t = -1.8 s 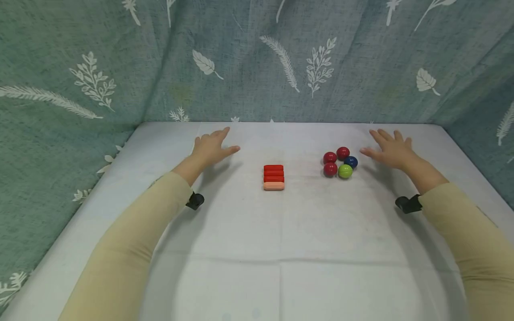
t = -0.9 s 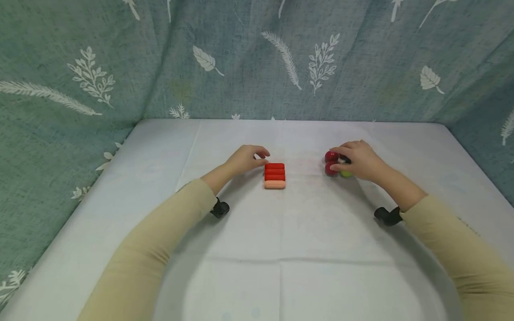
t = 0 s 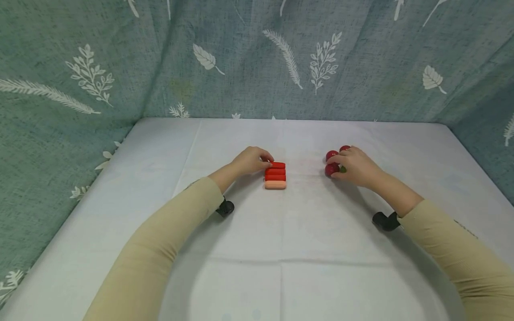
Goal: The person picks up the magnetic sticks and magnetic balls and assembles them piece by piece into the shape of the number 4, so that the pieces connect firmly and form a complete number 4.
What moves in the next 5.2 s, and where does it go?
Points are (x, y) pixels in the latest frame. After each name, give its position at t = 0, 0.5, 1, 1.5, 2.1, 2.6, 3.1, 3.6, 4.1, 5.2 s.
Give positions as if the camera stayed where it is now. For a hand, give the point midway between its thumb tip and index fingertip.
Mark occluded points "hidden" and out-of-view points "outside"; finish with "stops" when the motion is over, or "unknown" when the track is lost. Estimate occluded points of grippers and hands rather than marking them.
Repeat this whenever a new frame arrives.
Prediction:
dark red magnetic ball: (332, 169) (331, 170) (321, 166) (308, 162) (298, 160) (291, 159) (291, 158) (290, 155) (288, 151) (277, 149)
left hand: (262, 163) (262, 163) (262, 162) (262, 162) (262, 161) (262, 160) (262, 160) (263, 159) (267, 151) (267, 145)
right hand: (321, 171) (320, 172) (310, 168) (297, 163) (287, 161) (281, 159) (280, 158) (280, 152) (279, 149) (270, 145)

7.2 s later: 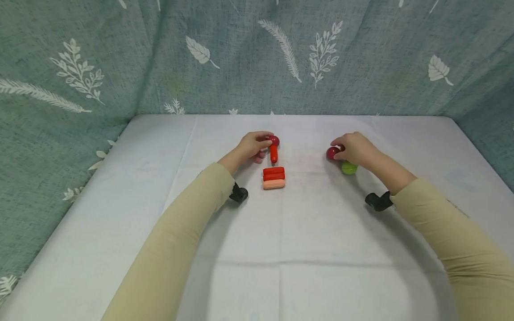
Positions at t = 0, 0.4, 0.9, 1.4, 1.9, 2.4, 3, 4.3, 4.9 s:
dark red magnetic ball: (333, 153) (328, 154) (302, 156) (283, 159) (278, 162) stops
left hand: (263, 138) (264, 137) (264, 137) (263, 135) (262, 134) (262, 134) (261, 134) (264, 158) (263, 158)
right hand: (323, 152) (316, 154) (290, 156) (272, 158) (269, 160) (267, 161) (267, 161) (267, 161) (270, 172)

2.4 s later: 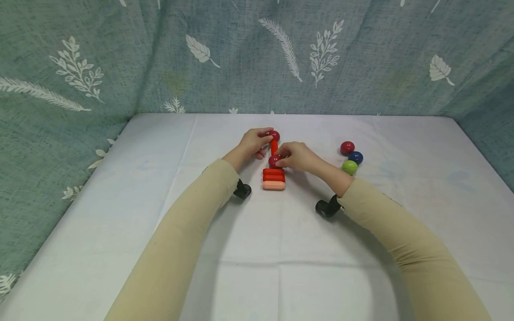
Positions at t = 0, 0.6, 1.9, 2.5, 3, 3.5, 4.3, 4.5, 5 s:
red magnetic stick: (273, 172) (273, 172) (273, 172) (273, 171) (274, 172) (289, 171) (293, 167) (293, 164) (291, 163)
left hand: (263, 133) (261, 134) (264, 158) stops
right hand: (267, 160) (267, 160) (267, 160) (270, 172) (272, 173) (286, 173) (287, 169) stops

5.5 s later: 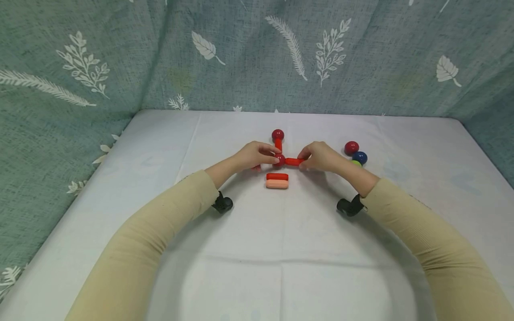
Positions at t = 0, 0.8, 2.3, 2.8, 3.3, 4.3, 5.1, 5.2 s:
green magnetic ball: (356, 163) (356, 163) (352, 168) (349, 171) (346, 171) (320, 163) (313, 161) (314, 162)
right hand: (290, 164) (290, 163) (342, 167) (338, 170) (336, 170) (310, 161) (305, 161) (304, 161)

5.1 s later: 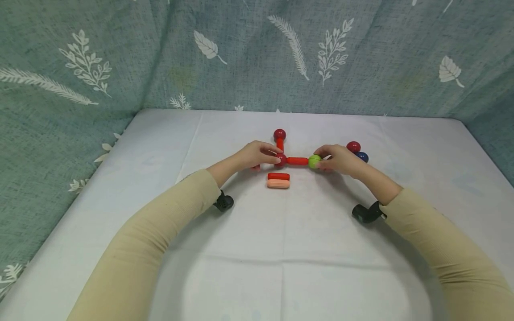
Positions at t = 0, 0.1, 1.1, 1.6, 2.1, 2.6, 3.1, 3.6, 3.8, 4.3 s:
red magnetic stick: (279, 177) (279, 177) (279, 177) (279, 177) (279, 177) (279, 177) (279, 177) (279, 177) (278, 176) (289, 178)
right hand: (306, 161) (306, 161) (305, 161) (305, 161) (305, 161) (309, 154) (289, 171) (276, 175) (275, 177) (286, 179)

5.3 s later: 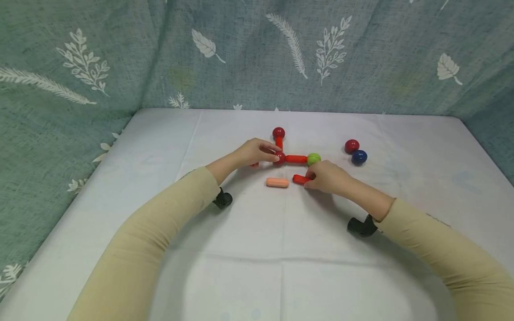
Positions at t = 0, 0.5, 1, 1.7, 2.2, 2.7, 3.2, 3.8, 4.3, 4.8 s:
red magnetic stick: (303, 181) (309, 156) (312, 137) (313, 144) (313, 145) (313, 145) (313, 145) (312, 146) (312, 146) hidden
left hand: (271, 155) (270, 155) (271, 155) (270, 155) (270, 155) (272, 154) (272, 155) (272, 156) (274, 154) (283, 158)
right hand: (296, 185) (301, 161) (304, 140) (305, 146) stops

